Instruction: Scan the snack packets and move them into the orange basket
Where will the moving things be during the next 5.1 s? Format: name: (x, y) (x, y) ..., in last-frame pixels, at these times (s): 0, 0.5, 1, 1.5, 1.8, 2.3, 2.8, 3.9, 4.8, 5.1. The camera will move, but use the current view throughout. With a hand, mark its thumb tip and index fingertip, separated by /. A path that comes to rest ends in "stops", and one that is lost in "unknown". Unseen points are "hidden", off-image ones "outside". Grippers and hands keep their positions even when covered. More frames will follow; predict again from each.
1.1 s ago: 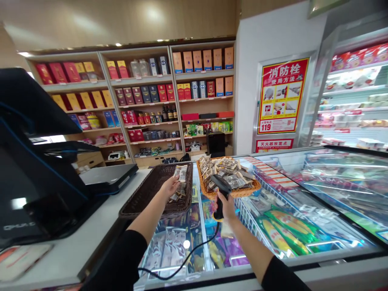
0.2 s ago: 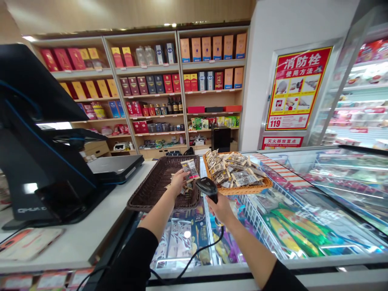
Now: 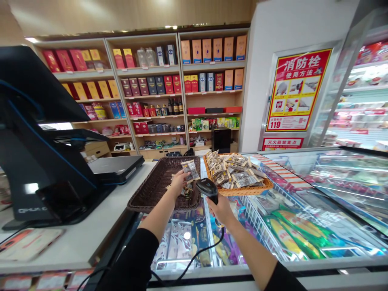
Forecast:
black handheld barcode scanner: (210, 194) (224, 192) (249, 183) (244, 186) (217, 190) (217, 189) (216, 189) (257, 182) (212, 194) (211, 194)
small clear snack packet: (190, 170) (182, 178) hidden hidden hidden hidden hidden hidden hidden hidden
small clear snack packet: hidden hidden (218, 169) (206, 161) (191, 169) (193, 168) (193, 169) hidden hidden hidden
small clear snack packet: hidden hidden hidden hidden hidden hidden hidden (241, 177) (190, 169) (189, 169)
left hand: (191, 174)/(190, 170) (180, 179)/(177, 169) (219, 174)/(220, 168) (205, 163)/(204, 161) (191, 171)/(189, 170) (192, 175)/(190, 167) (189, 175)/(189, 169) (243, 179)/(240, 178) (191, 168)/(189, 166) (191, 168)/(190, 166)
right hand: (206, 198)/(208, 202) (221, 189)/(221, 192) (246, 182)/(243, 183) (241, 184)/(239, 185) (214, 190)/(213, 191) (212, 192)/(209, 194) (212, 192)/(210, 196) (255, 179)/(252, 180) (207, 196)/(210, 202) (206, 197)/(211, 205)

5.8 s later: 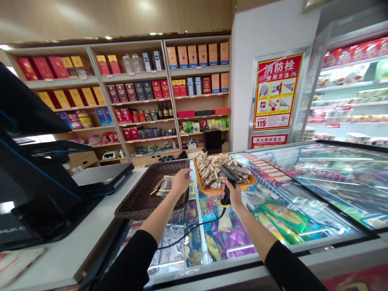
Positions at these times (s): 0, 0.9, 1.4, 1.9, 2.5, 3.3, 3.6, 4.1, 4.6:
black handheld barcode scanner: (229, 181) (229, 183) (201, 192) (201, 192) (213, 189) (226, 184) (224, 186) (208, 193) (212, 193)
small clear snack packet: hidden (191, 167) (181, 171) (183, 171) (176, 183) hidden hidden hidden hidden
small clear snack packet: hidden hidden hidden hidden hidden (204, 162) (192, 167) (191, 178) (196, 177)
left hand: (190, 177)/(193, 171) (192, 169)/(191, 170) (178, 171)/(179, 171) (180, 172)/(181, 170) (174, 184)/(179, 180) (206, 168)/(207, 168) (193, 166)/(193, 167) (189, 177)/(188, 174) (192, 180)/(192, 172)
right hand: (224, 181)/(224, 182) (225, 182)/(224, 184) (197, 196)/(199, 198) (197, 196)/(201, 201) (210, 188)/(211, 191) (223, 182)/(222, 184) (219, 184)/(219, 188) (203, 197)/(204, 199) (207, 194)/(208, 198)

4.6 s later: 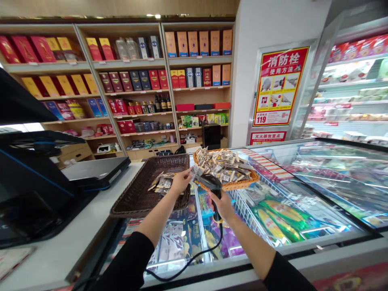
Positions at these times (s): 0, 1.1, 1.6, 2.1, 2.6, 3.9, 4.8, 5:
black handheld barcode scanner: (214, 191) (218, 190) (235, 181) (235, 180) (207, 187) (223, 183) (229, 181) (223, 184)
small clear snack packet: (196, 173) (183, 166) hidden hidden hidden hidden hidden hidden
small clear snack packet: hidden hidden hidden (205, 161) (181, 172) (179, 179) hidden hidden
small clear snack packet: hidden hidden hidden hidden hidden hidden (203, 164) (191, 163)
left hand: (193, 176)/(192, 168) (180, 172)/(181, 169) (198, 176)/(205, 173) (210, 168)/(208, 166) (181, 169)/(181, 173) (179, 175)/(180, 172) (204, 168)/(203, 167) (191, 169)/(190, 167)
right hand: (209, 192)/(210, 196) (214, 191)/(213, 198) (232, 178)/(230, 179) (232, 178)/(230, 180) (203, 189)/(204, 194) (219, 183)/(219, 186) (225, 178)/(224, 182) (219, 184)/(218, 188)

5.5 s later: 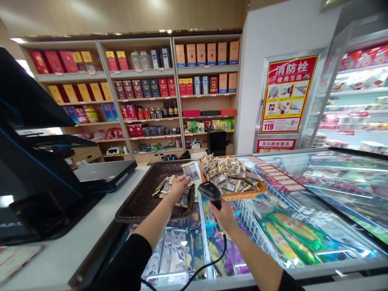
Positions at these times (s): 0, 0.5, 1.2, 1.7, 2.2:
black handheld barcode scanner: (212, 197) (212, 198) (226, 195) (237, 188) (236, 189)
small clear snack packet: (191, 172) (192, 173) (168, 194) (165, 202) (165, 202)
left hand: (191, 177)/(192, 175) (193, 177)/(193, 176) (171, 191)/(175, 187) (220, 180)/(221, 177) (216, 176)/(209, 176)
right hand: (208, 202)/(210, 206) (208, 202)/(211, 209) (222, 193)/(221, 196) (234, 187)/(232, 189) (233, 187)/(231, 190)

